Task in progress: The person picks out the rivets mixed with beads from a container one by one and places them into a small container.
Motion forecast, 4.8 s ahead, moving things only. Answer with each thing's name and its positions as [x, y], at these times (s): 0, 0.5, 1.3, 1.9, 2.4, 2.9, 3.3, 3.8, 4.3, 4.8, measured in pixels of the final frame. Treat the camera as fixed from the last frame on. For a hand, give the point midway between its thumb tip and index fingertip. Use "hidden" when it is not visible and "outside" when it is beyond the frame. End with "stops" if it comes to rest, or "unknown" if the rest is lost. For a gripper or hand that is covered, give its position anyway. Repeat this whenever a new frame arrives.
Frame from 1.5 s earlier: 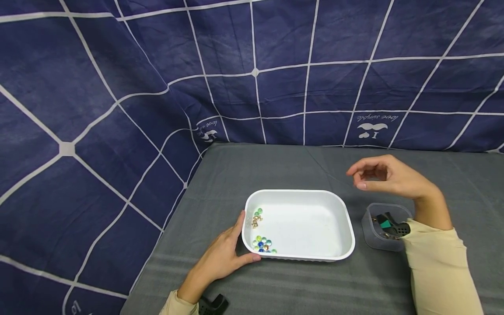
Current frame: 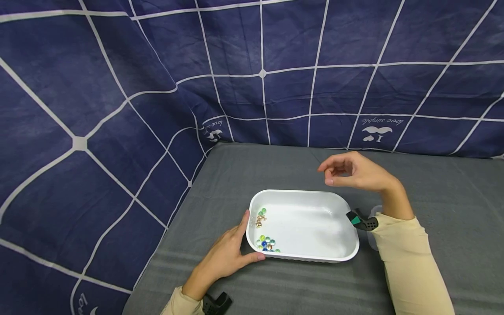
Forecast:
right hand: [323, 179] [311, 179] [286, 173] [273, 179] [265, 191] [261, 206] [262, 216] [265, 220] stops

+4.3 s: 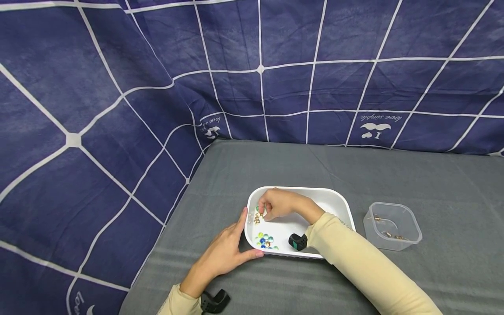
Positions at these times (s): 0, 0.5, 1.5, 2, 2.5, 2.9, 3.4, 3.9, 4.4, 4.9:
small gold rivet: [262, 215] [262, 215] [263, 216] [263, 212] [265, 207] [265, 205] [269, 198] [281, 194] [295, 191] [308, 189]
right hand: [262, 220] [262, 220] [262, 219] [262, 216] [263, 212] [262, 209] [267, 204] [280, 198] [293, 196] [306, 194]

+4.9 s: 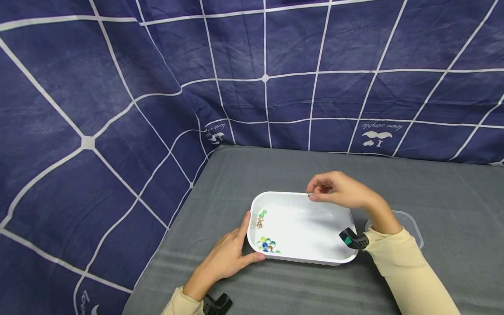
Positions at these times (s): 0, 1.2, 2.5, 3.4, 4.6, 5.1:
small gold rivet: [310, 194] [344, 187] [385, 181] [411, 180] hidden hidden
right hand: [308, 199] [344, 192] [388, 186] [415, 184] [414, 186] [402, 185]

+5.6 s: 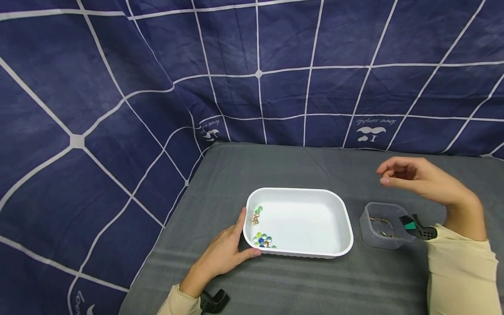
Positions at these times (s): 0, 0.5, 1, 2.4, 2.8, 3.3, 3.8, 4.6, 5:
right hand: [383, 180] [374, 181] [364, 182] [330, 177] [317, 176] [302, 174] [287, 174] [269, 180] [267, 188]

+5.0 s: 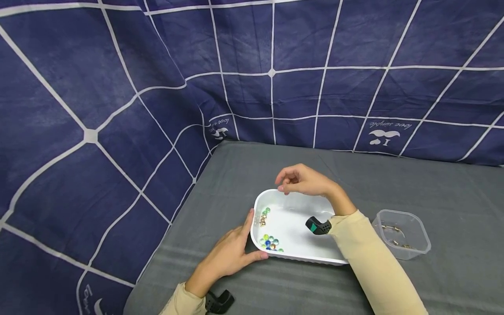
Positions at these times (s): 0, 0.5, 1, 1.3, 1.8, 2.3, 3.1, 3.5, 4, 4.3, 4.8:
small gold rivet: [264, 216] [264, 216] [264, 216] [264, 216] [265, 216] [267, 216] [269, 211] [271, 208] [273, 202] [274, 201] [282, 198]
right hand: [276, 189] [271, 202] [266, 216] [265, 221] [263, 221] [265, 222] [267, 218] [268, 214] [269, 209] [270, 206] [279, 204]

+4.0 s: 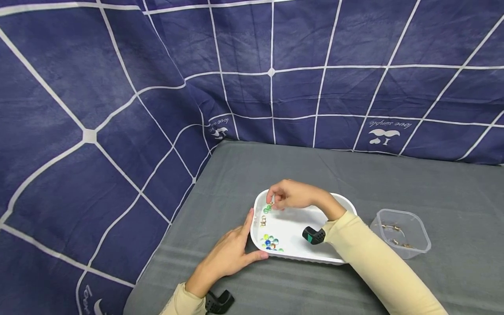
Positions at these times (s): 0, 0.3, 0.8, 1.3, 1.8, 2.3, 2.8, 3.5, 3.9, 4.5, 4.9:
small gold rivet: [273, 202] [274, 200] [282, 198] [299, 193] [324, 193] [350, 182] [375, 179] [405, 179] [423, 178] [406, 211] hidden
right hand: [269, 209] [270, 206] [279, 204] [295, 200] [321, 198] [348, 188] [374, 184] [406, 184] [424, 183] [433, 186] [432, 186]

